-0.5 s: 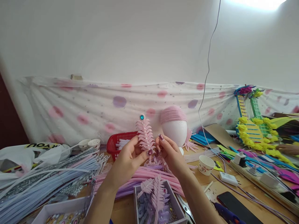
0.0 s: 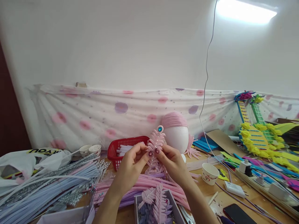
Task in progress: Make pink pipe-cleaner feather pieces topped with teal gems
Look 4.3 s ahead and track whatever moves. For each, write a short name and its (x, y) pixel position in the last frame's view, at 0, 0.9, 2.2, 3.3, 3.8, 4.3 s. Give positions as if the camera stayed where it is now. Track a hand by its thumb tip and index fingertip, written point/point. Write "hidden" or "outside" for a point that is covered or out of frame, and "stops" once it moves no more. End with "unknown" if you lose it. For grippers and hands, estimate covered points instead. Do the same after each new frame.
pink pipe-cleaner feather with teal gem: (156, 148) (157, 154) (157, 159) (151, 163) (157, 170) (155, 164)
left hand: (153, 153)/(151, 155) (155, 150)/(152, 156) (154, 151)/(150, 164) (144, 144)/(143, 159) (150, 147)/(144, 163) (148, 147)/(148, 161)
right hand: (156, 148)/(160, 159) (161, 141)/(159, 153) (157, 145)/(161, 160) (155, 149)/(161, 163) (158, 144)/(162, 158) (162, 143)/(166, 160)

